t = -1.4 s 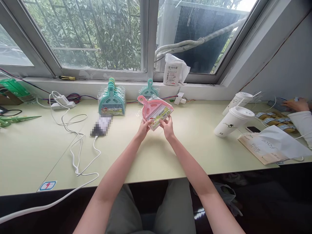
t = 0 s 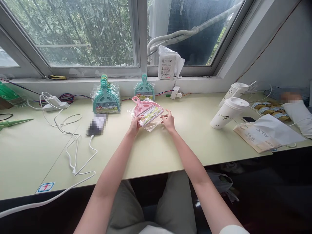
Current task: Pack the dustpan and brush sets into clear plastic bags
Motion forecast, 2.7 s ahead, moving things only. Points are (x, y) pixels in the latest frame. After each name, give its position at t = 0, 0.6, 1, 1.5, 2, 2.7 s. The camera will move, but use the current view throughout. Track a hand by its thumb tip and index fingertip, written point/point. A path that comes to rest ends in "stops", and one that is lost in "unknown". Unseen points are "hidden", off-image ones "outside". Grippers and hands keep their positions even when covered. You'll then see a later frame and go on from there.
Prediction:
right hand: (163, 115)/(165, 109) (164, 119)/(166, 110) (164, 115)/(164, 110) (161, 117)/(160, 113) stops

